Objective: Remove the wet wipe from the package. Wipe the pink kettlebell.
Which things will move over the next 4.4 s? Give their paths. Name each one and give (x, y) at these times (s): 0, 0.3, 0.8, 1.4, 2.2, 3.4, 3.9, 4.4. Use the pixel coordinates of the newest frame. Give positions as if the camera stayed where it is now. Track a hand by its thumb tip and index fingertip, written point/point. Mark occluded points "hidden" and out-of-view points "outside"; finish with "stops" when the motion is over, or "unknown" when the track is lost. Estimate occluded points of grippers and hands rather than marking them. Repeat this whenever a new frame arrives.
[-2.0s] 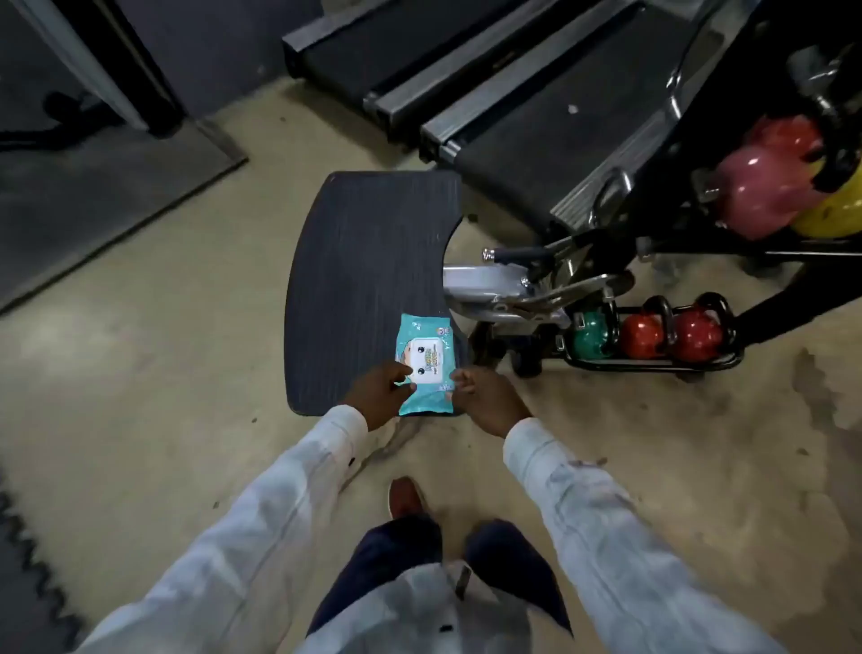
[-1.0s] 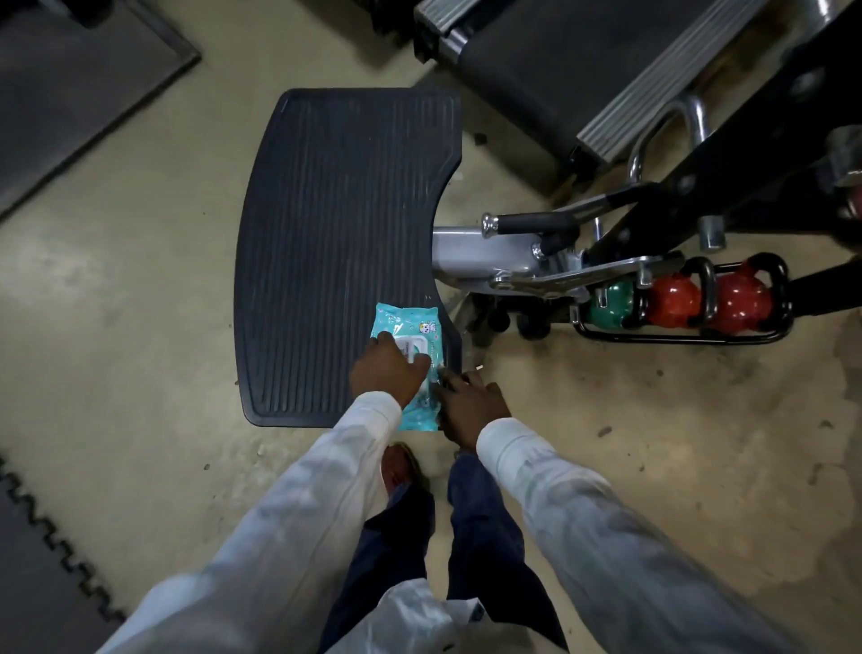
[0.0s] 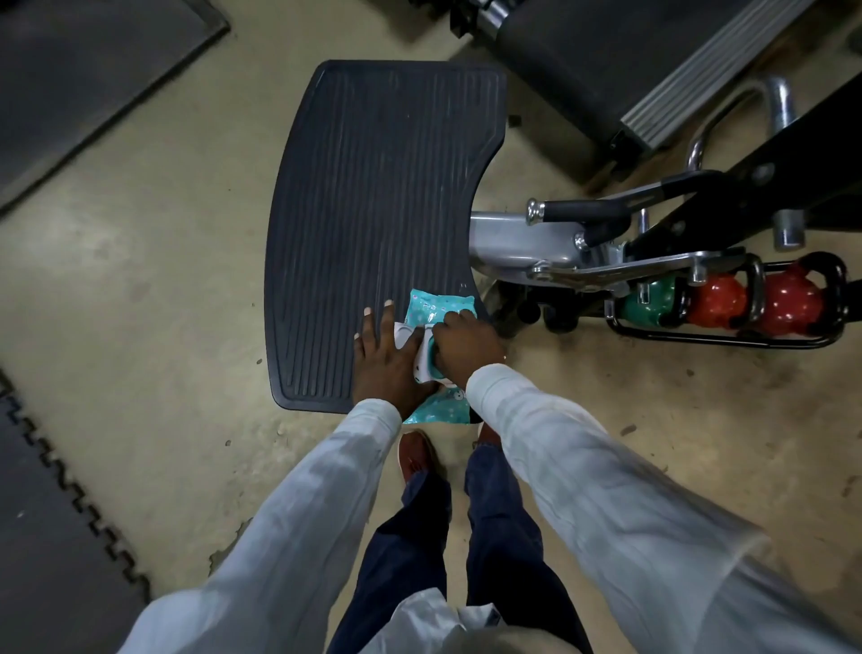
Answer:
teal wet wipe package: (439, 357) (438, 357) (439, 357) (440, 356) (445, 364) (467, 364) stops
white wet wipe: hidden hidden hidden (443, 337) (476, 325) (793, 396) outside outside
left hand: (445, 382)/(418, 322) (446, 379)/(418, 321) (442, 382)/(419, 323) (448, 373)/(429, 319) (451, 373)/(428, 317) (835, 338)/(860, 345) outside outside
right hand: (436, 344)/(441, 332) (440, 357)/(447, 350) (443, 337)/(438, 342) (448, 338)/(440, 340) (513, 270)/(509, 275) outside outside outside

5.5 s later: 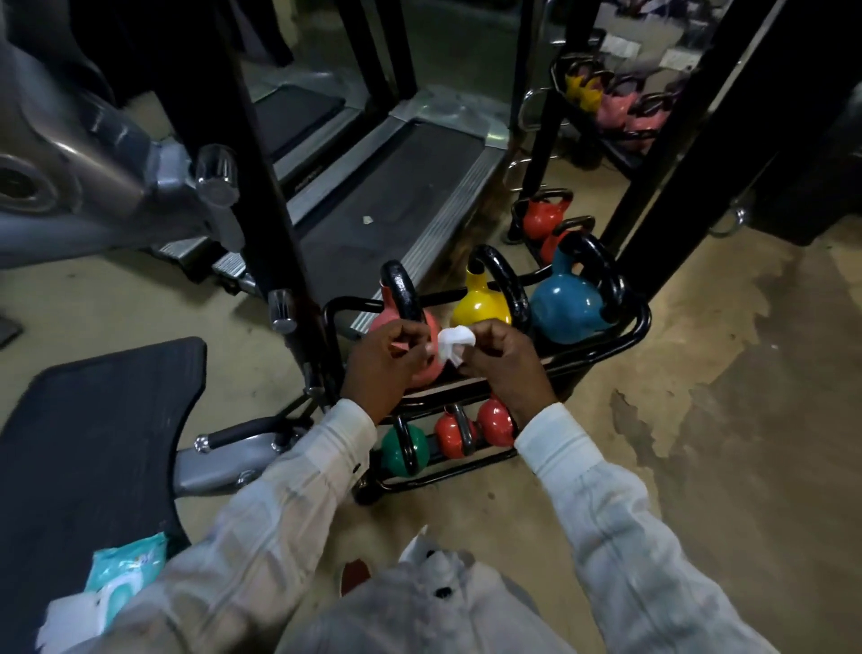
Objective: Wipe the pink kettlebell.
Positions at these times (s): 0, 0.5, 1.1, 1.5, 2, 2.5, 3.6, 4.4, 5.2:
white wet wipe: (455, 344) (417, 344) (424, 356) (414, 324) (396, 289) (396, 283) hidden hidden (403, 260)
left hand: (427, 351)/(431, 338) (412, 307)/(415, 287) (409, 306)/(412, 286) (394, 315)/(397, 295) (418, 351)/(410, 339) (413, 347)/(414, 326) (424, 327)/(412, 300) (423, 329)/(412, 303) (420, 339)/(410, 308)
right hand: (456, 352)/(461, 341) (419, 357)/(416, 343) (427, 367)/(429, 362) (421, 335)/(419, 323) (397, 290)/(396, 285) (393, 290)/(398, 282) (376, 270)/(378, 269) (377, 282)/(384, 276) (407, 268)/(407, 265)

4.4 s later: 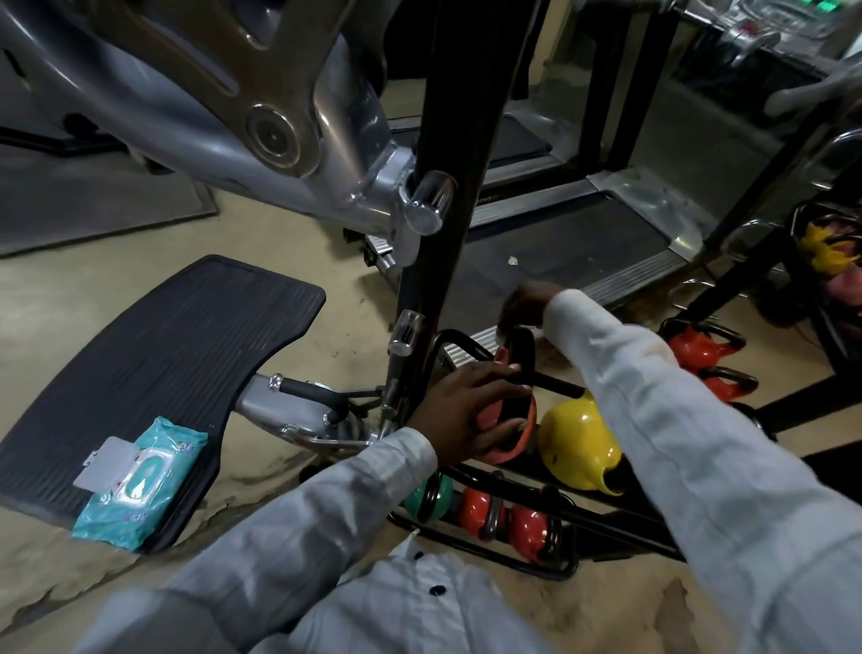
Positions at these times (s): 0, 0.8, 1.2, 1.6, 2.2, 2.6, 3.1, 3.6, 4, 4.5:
white wet wipe: hidden (536, 335) (534, 334) (532, 333) (507, 337) (522, 345) (541, 354) (533, 360) (526, 366) (537, 387)
left hand: (522, 419)/(525, 386) (511, 426)/(520, 389) (501, 435)/(515, 406) (503, 435)/(519, 406) (499, 434)/(513, 405) (495, 435)/(514, 406) (492, 437)/(510, 408) (468, 469)/(509, 429) (458, 473)/(508, 430) (461, 481)/(497, 440)
right hand: (499, 340)/(508, 338) (536, 344)/(539, 342) (497, 350)/(500, 340) (532, 337)/(533, 339) (506, 340)/(515, 340) (494, 366)/(497, 358) (529, 369)/(531, 365) (492, 365)/(500, 351) (533, 367)/(534, 363) (536, 394)/(529, 399)

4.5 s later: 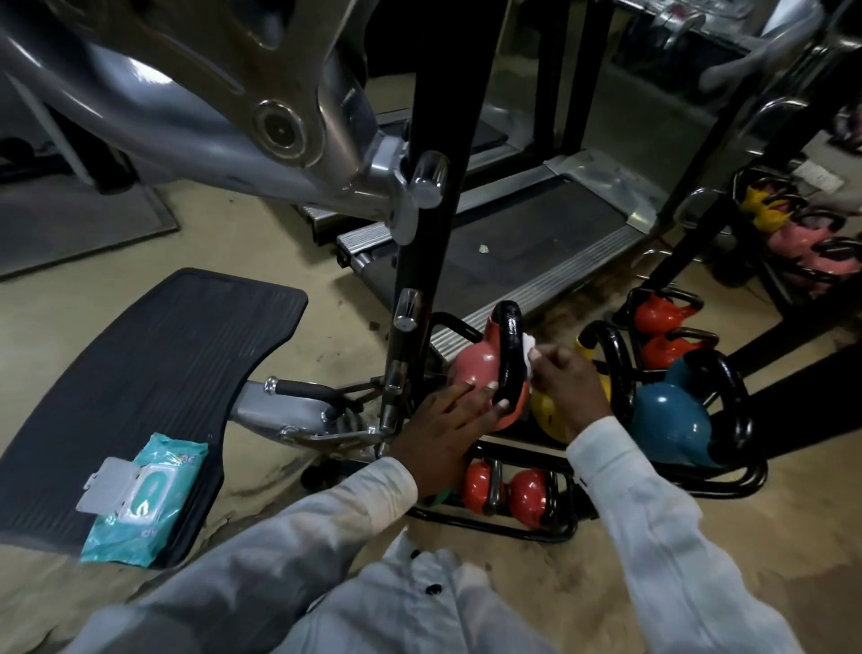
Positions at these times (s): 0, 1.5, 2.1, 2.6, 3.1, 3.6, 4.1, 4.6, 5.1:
white wet wipe: (529, 351) (498, 369) (529, 363) (506, 376) (506, 375) (506, 374) (502, 398) (507, 385) (511, 372)
left hand: (470, 444)/(499, 404) (458, 439)/(486, 394) (509, 324)/(517, 315) (518, 327)/(514, 309) (510, 342)/(508, 314) (511, 339)/(508, 313) (510, 345)/(513, 320) (507, 346)/(511, 319) (507, 334)/(510, 322)
right hand: (529, 357)/(524, 362) (499, 378)/(500, 369) (528, 378)/(516, 370) (500, 389)/(500, 378) (517, 364)/(502, 354) (499, 377)/(503, 367) (500, 411)/(506, 403) (521, 371)/(512, 369) (500, 388)/(499, 377)

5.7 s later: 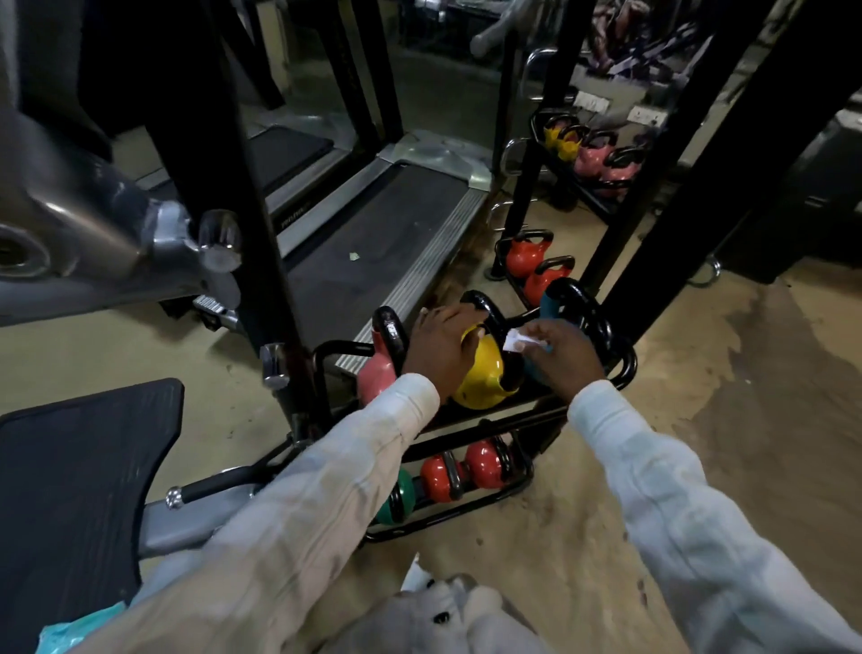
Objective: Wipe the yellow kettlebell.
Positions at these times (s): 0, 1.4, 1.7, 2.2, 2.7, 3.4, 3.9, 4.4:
white wet wipe: (519, 341) (522, 382) (524, 377) (503, 331) (487, 312) (489, 295) (469, 287) (464, 288)
left hand: (476, 334)/(485, 319) (498, 315)/(490, 300) (500, 314)/(494, 297) (496, 312)/(490, 298) (490, 357)/(489, 343) (512, 385)/(517, 356) (514, 354)/(512, 332) (518, 347)/(514, 332)
right hand: (515, 346)/(516, 339) (529, 387)/(528, 382) (527, 380)/(525, 373) (511, 343)/(501, 336) (490, 314)/(489, 308) (487, 303)/(489, 303) (470, 296)/(471, 293) (470, 286)/(469, 285)

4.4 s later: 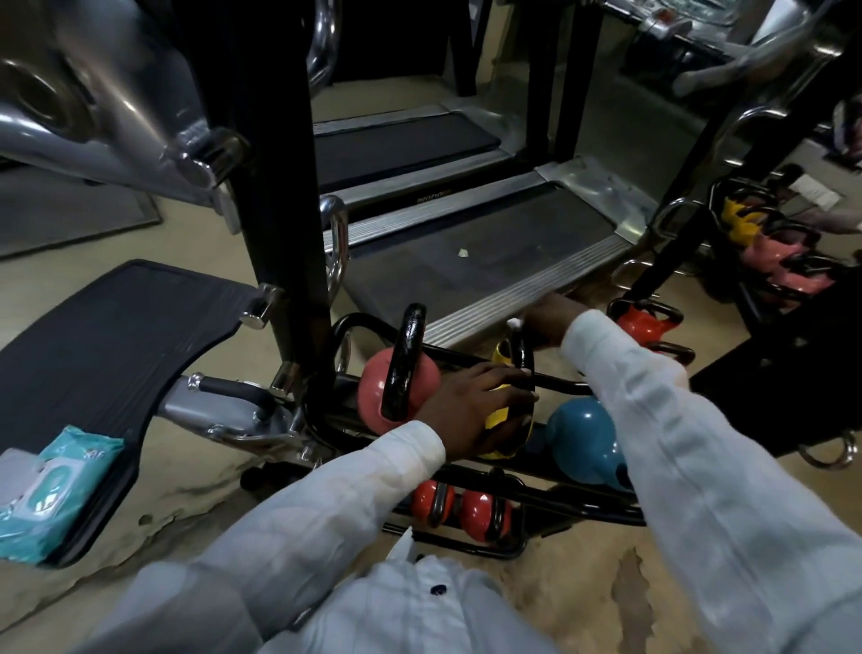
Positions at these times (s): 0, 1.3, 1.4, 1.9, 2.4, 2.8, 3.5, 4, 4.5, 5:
white wet wipe: (515, 324) (503, 343) (502, 344) (502, 346) (502, 348) (503, 349) (527, 347) (525, 362) (521, 368) (517, 388)
left hand: (525, 412)/(532, 394) (522, 415)/(531, 396) (523, 414)/(532, 395) (517, 423)/(528, 398) (500, 464)/(525, 429) (501, 467)/(522, 428) (489, 462)/(519, 433) (488, 455)/(520, 434) (482, 478)/(514, 452) (472, 484)/(508, 460)
right hand: (520, 324)/(523, 323) (493, 342)/(496, 332) (498, 339)/(504, 329) (524, 351)/(504, 355) (497, 349)/(493, 331) (501, 343)/(505, 333) (522, 347)/(525, 349) (526, 367)/(526, 364) (520, 366)/(525, 364) (508, 392)/(508, 389)

